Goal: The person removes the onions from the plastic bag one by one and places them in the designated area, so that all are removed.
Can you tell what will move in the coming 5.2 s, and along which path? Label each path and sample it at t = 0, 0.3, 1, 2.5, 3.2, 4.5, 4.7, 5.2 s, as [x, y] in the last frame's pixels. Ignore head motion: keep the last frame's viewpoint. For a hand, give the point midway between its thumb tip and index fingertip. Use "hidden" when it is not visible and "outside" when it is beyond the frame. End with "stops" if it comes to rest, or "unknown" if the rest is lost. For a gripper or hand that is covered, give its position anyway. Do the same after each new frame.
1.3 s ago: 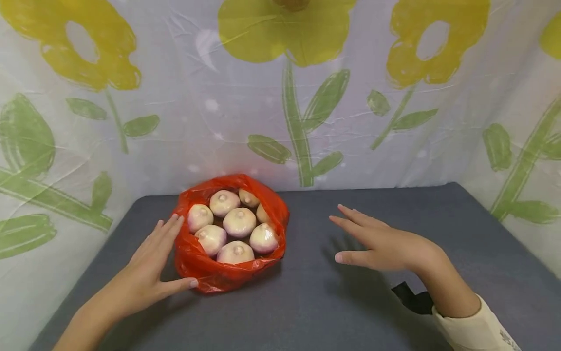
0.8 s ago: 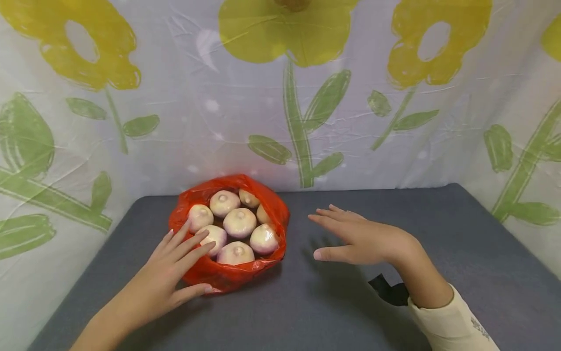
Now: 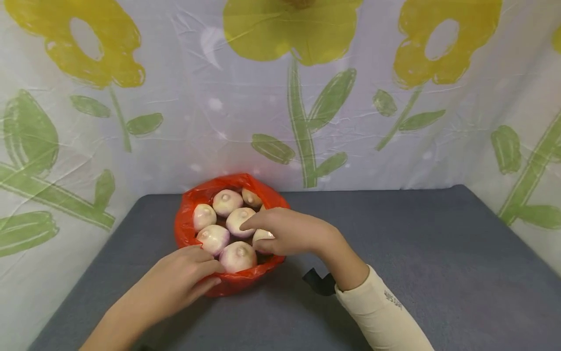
peeled white-purple onion: [264, 240] [264, 240] [263, 243] [260, 235] [306, 197] [316, 191] [316, 194] [316, 197]
left hand: [218, 278] [219, 280] [219, 283] [223, 284] [224, 285] stops
right hand: [250, 241] [253, 237] [260, 241] [254, 241] [293, 201] [308, 194] stops

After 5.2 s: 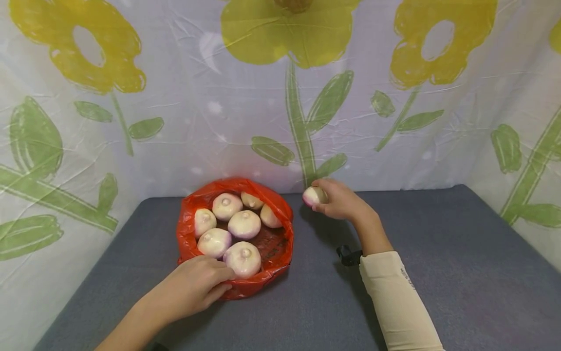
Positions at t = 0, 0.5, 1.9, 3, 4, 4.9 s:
right hand: [307, 196] [308, 201] [305, 199] [248, 220] [247, 253] [242, 261]

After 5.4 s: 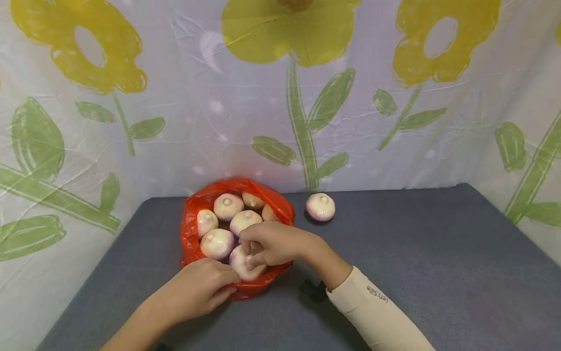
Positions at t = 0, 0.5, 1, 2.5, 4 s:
peeled white-purple onion: [248, 262] [250, 261] [251, 255] [258, 240] [310, 194]
right hand: [245, 260] [248, 257] [249, 250] [257, 234] [307, 187]

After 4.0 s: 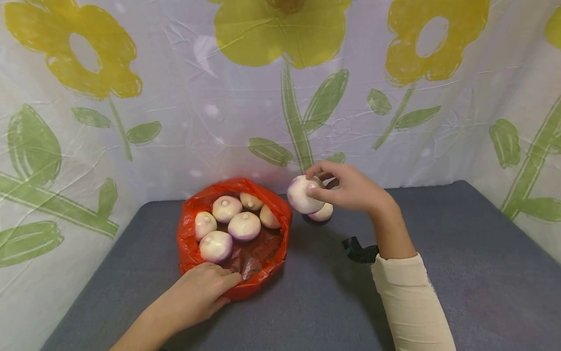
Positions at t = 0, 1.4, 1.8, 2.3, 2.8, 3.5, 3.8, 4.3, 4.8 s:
peeled white-purple onion: [306, 194] [353, 186] [354, 194] [354, 201] stops
right hand: [303, 188] [349, 178] [349, 186] [348, 192] [349, 192] [306, 186] [253, 200] [235, 223] [234, 215]

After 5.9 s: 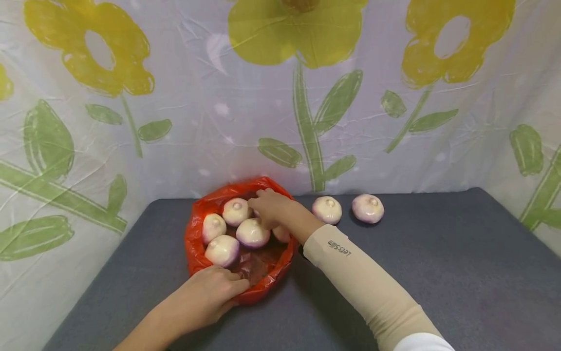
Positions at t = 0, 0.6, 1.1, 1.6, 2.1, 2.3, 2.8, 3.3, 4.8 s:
peeled white-purple onion: [260, 209] [262, 215] [260, 216] [249, 216] [245, 222] [246, 222] [247, 223] [260, 222] [365, 182]
right hand: [252, 218] [250, 215] [246, 215] [239, 212] [235, 220] [235, 220] [235, 221] [248, 219] [354, 183]

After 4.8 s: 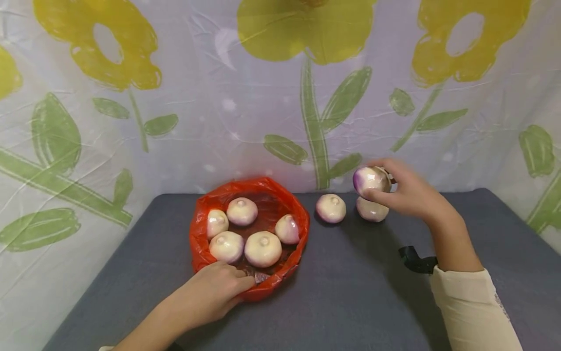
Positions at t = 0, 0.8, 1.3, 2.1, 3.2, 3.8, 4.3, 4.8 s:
peeled white-purple onion: [372, 181] [408, 202] [406, 208] [409, 211] stops
peeled white-purple onion: [288, 229] [288, 229] [288, 229] [288, 229] [285, 231] [283, 228] [278, 232] [272, 227]
right hand: [360, 181] [395, 199] [393, 202] [361, 187] [272, 229] [282, 232] [277, 237] [269, 233]

